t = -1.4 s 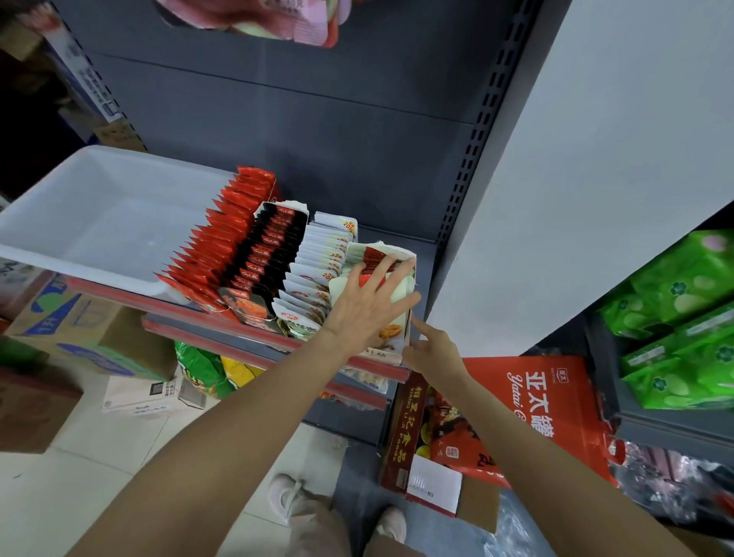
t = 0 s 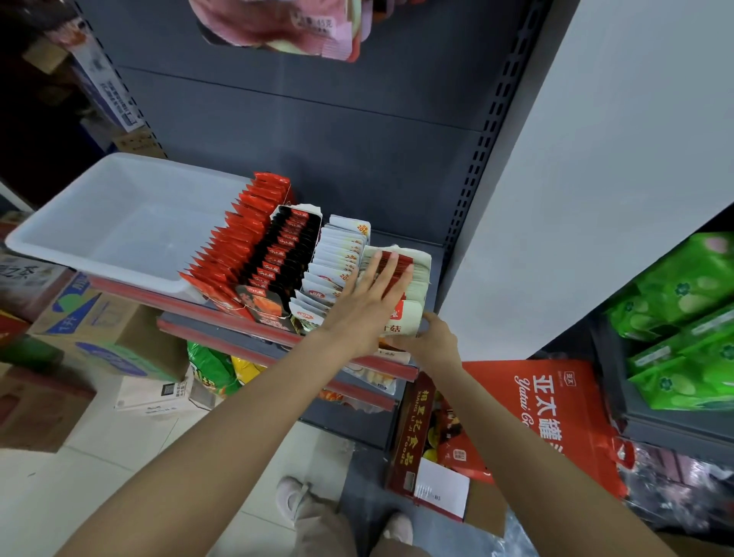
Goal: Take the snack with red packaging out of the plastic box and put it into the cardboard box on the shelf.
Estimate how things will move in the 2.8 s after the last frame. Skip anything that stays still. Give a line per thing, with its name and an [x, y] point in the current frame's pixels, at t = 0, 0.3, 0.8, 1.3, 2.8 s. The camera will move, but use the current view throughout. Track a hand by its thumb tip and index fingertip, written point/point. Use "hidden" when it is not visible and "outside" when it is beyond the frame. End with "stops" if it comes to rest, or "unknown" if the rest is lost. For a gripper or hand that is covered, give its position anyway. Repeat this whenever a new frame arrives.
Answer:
pale green snack packets with red labels: [397, 308] [398, 306] [397, 301] [395, 298] [372, 294]
left hand: [365, 324]/[406, 260] [366, 325]/[413, 262] [374, 315]/[411, 248] [367, 306]/[425, 262] [314, 300]/[342, 245]
right hand: [387, 336]/[415, 310] [392, 342]/[410, 316] [391, 327]/[414, 287] [381, 330]/[414, 297] [326, 309]/[361, 249]

